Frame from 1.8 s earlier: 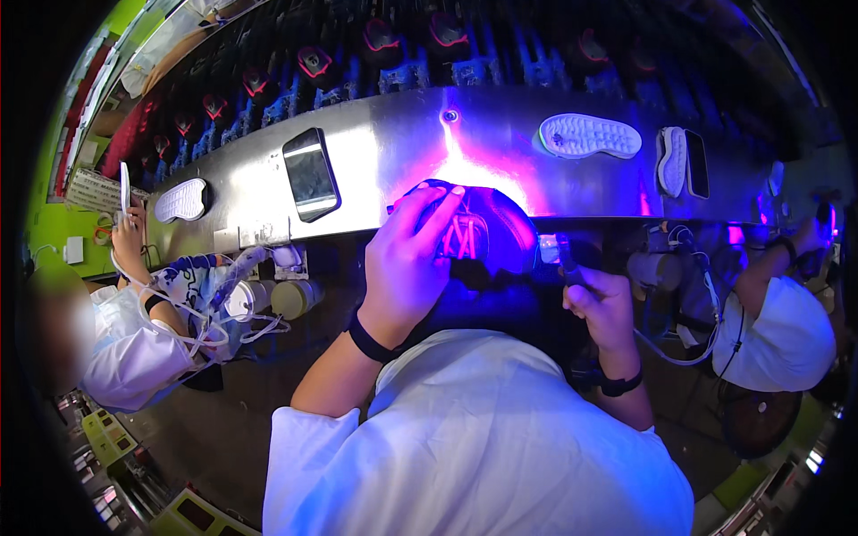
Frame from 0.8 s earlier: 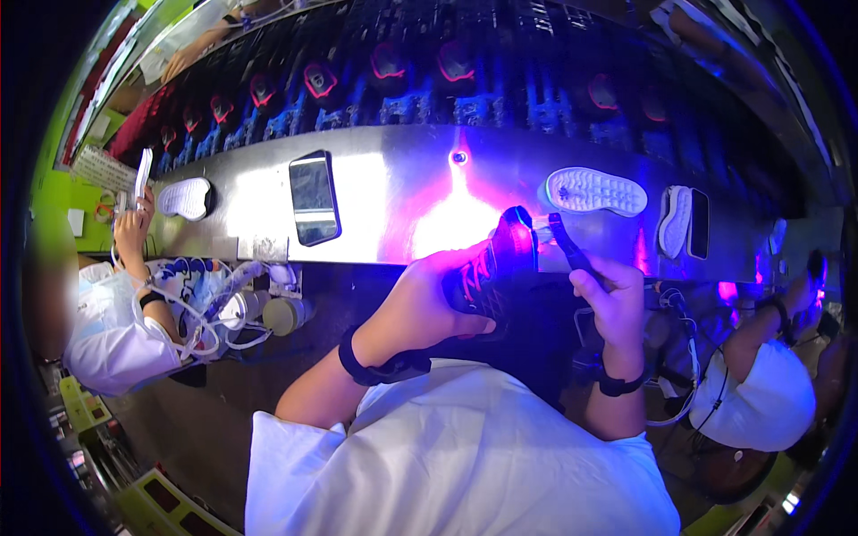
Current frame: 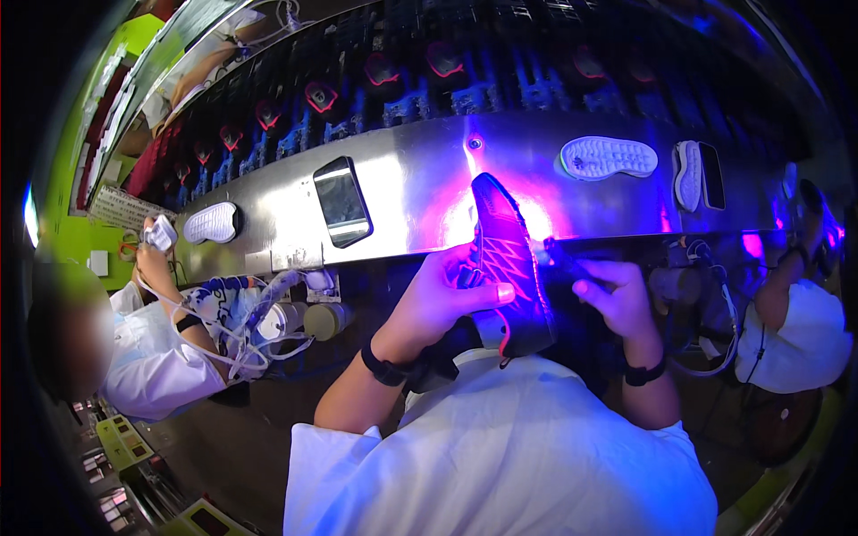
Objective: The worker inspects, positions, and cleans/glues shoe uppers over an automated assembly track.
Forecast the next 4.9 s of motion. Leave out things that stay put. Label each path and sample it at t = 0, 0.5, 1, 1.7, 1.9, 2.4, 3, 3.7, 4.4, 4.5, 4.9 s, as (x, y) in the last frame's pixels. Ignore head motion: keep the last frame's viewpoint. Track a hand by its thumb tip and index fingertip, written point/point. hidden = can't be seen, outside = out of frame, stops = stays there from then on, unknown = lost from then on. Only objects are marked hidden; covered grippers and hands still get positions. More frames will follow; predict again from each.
glue brush with black handle: (563, 260) (590, 282) (608, 271) (593, 262) (586, 252) (584, 222) (586, 218) (609, 261) (622, 187) (630, 176) (621, 171)
black shoe upper with red laces: (509, 268) (528, 245) (528, 229) (495, 258) (503, 260) (506, 241) (521, 242) (491, 232) (515, 144) (484, 116) (446, 75)
left hand: (514, 296)/(515, 257) (533, 263)/(526, 246) (538, 244)/(525, 223) (463, 245)/(491, 266) (459, 237)/(496, 260) (481, 243)/(530, 256) (480, 218)/(520, 220) (473, 237)/(504, 228) (514, 174)/(520, 111) (497, 111)/(477, 77) (463, 47)/(448, 54)
right hand: (573, 288)/(568, 269) (595, 302)/(592, 278) (616, 297)/(610, 274) (613, 295)/(614, 260) (614, 287)/(614, 252) (599, 244)/(594, 211) (590, 243)/(591, 213) (625, 292)/(628, 254) (631, 221)/(627, 198) (633, 205)/(628, 186) (623, 203)/(622, 183)

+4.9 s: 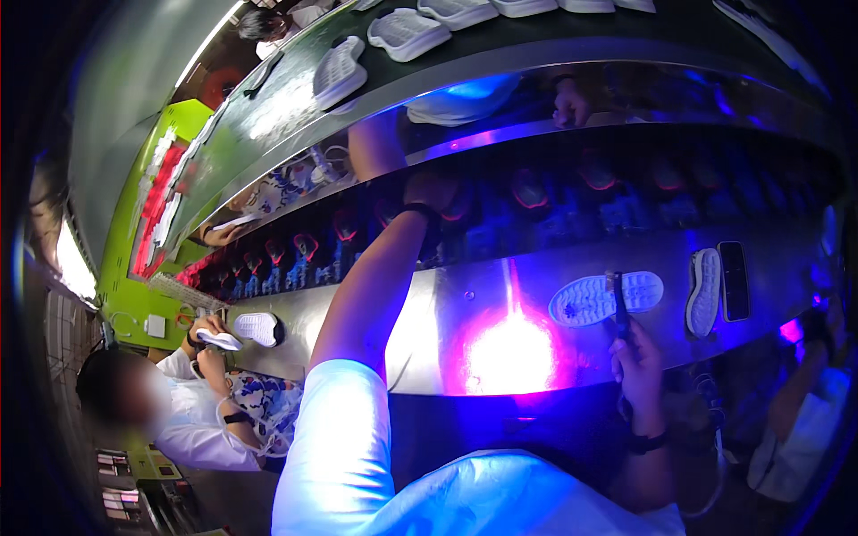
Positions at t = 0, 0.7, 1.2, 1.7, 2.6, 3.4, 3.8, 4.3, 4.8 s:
glue brush with black handle: (619, 303) (618, 305) (626, 302) (627, 306) (552, 398) (580, 393) (582, 401) (579, 416) (585, 406)
black shoe upper with red laces: (453, 201) hidden hidden hidden (442, 250) stops
black shoe upper with red laces: hidden hidden hidden (536, 262) (482, 448) (514, 396) (511, 392) (503, 401) (509, 402)
left hand: (461, 175)/(449, 181) (507, 168)/(500, 175) (569, 134)/(565, 141) (518, 256)/(529, 247) (464, 448)/(471, 452) (492, 405)/(508, 399) (487, 396)/(503, 383) (473, 401)/(485, 377) (488, 428)/(488, 389)
right hand: (619, 341)/(622, 315) (614, 345)/(618, 321) (617, 343)/(624, 319) (623, 345)/(629, 321) (557, 425)/(560, 398) (589, 417)/(587, 395) (586, 423)/(582, 402) (578, 444)/(575, 421) (588, 431)/(589, 405)

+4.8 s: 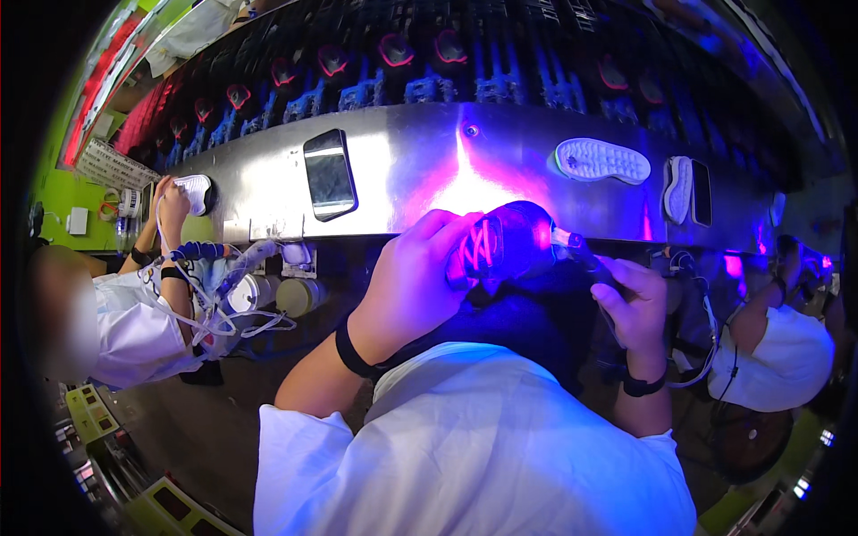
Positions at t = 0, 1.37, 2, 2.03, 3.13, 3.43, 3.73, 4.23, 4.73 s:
glue brush with black handle: (587, 257) (571, 253) (577, 244) (578, 239) (594, 204) (591, 205) (593, 213) (586, 194) (591, 194)
black shoe upper with red laces: (501, 244) (530, 223) (547, 199) (548, 194) (527, 190) (520, 201) (524, 190) (557, 170) (584, 149)
left hand: (470, 284)/(477, 223) (518, 256)/(518, 235) (519, 221)/(505, 191) (520, 216)/(506, 188) (479, 190)/(501, 205) (477, 210)/(512, 223) (488, 213)/(537, 231) (514, 188)/(539, 194) (537, 207)/(514, 145)
right hand: (592, 288)/(592, 256) (575, 276)/(567, 257) (595, 271)/(585, 253) (596, 270)/(586, 251) (620, 233)/(617, 201) (610, 230)/(606, 196) (596, 233)/(594, 202) (593, 216)/(592, 194) (601, 218)/(602, 195)

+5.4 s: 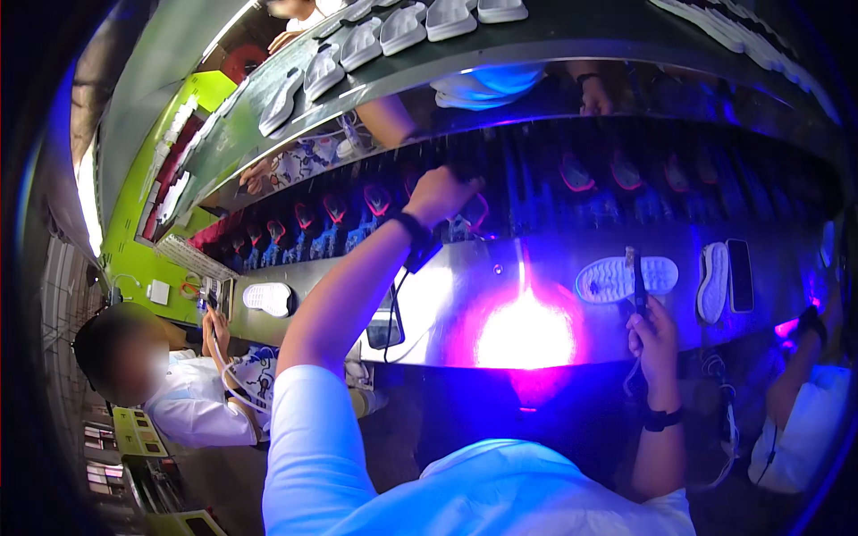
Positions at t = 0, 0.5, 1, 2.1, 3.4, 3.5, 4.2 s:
glue brush with black handle: (637, 281) (632, 285) (635, 290) (628, 299) (612, 379) stops
black shoe upper with red laces: (465, 201) hidden hidden (504, 175) stops
black shoe upper with red laces: hidden hidden hidden (534, 318) (551, 357) (551, 358) (544, 367)
left hand: (484, 185)/(469, 179) (518, 169)/(508, 163) (546, 157)/(538, 141) (539, 342)/(528, 292) (532, 370)/(555, 361) (531, 367)/(554, 355) (513, 371)/(541, 346)
right hand: (637, 318)/(641, 294) (636, 324)/(640, 301) (631, 327)/(636, 303) (635, 333)/(639, 309) (619, 397)/(617, 377) (619, 401)/(616, 381) (613, 399)/(609, 378)

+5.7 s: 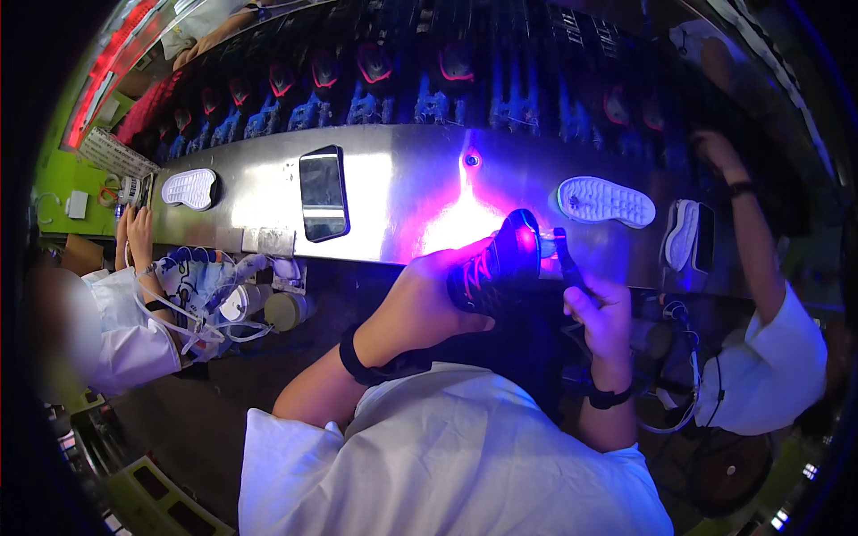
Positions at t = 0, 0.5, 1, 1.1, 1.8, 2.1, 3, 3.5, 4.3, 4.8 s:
glue brush with black handle: (566, 263) (562, 265) (552, 316) (556, 299) (590, 309) (584, 303) (582, 278) (590, 288) (590, 302) (580, 271)
black shoe upper with red laces: (499, 265) (491, 284) (495, 300) (501, 299) (508, 249) (488, 264) (495, 283) (534, 273) (483, 261) (505, 279)
left hand: (484, 322)/(489, 252) (488, 353)/(500, 287) (495, 325)/(499, 286) (500, 322)/(503, 285) (516, 266)/(505, 239) (489, 253)/(490, 250) (466, 268)/(506, 286) (490, 249)/(540, 276) (474, 254)/(473, 231) (477, 271)/(506, 252)
right hand: (564, 295)/(562, 271) (567, 299)/(567, 271) (552, 340)/(554, 312) (560, 321)/(559, 298) (595, 335)/(593, 312) (591, 336)/(594, 307) (593, 304)/(595, 270) (580, 302)/(588, 277) (603, 332)/(607, 298) (583, 298)/(586, 271)

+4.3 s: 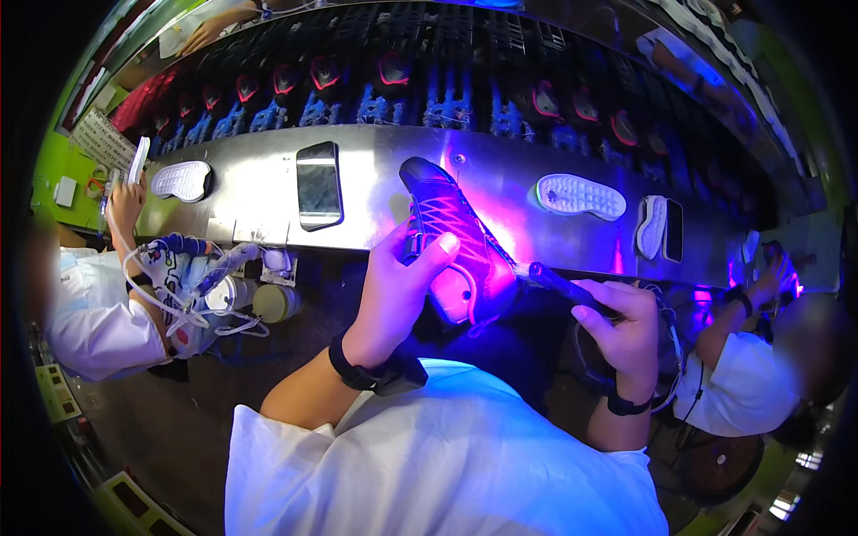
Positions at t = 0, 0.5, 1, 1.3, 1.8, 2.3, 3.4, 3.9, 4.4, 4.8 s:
glue brush with black handle: (560, 284) (551, 257) (581, 262) (592, 264) (579, 277) (572, 277) (597, 221) (595, 224) (598, 224) (609, 236)
black shoe upper with red laces: (459, 245) (479, 262) (485, 212) (511, 227) (515, 238) (509, 223) (511, 108) hidden hidden hidden
left hand: (450, 238)/(449, 219) (453, 252)/(480, 238) (452, 228)/(479, 177) (477, 232)/(517, 223) (485, 245)/(527, 245) (484, 239)/(523, 230) (516, 90)/(506, 85) (487, 81)/(478, 85) (556, 106)/(551, 113) (541, 191)/(531, 158)
right hand: (574, 312)/(577, 280) (554, 282)/(556, 257) (585, 289)/(589, 264) (604, 293)/(607, 269) (592, 303)/(595, 274) (580, 301)/(582, 277) (589, 247)/(592, 231) (589, 248)/(593, 232) (590, 248)/(589, 234) (609, 259)/(608, 248)

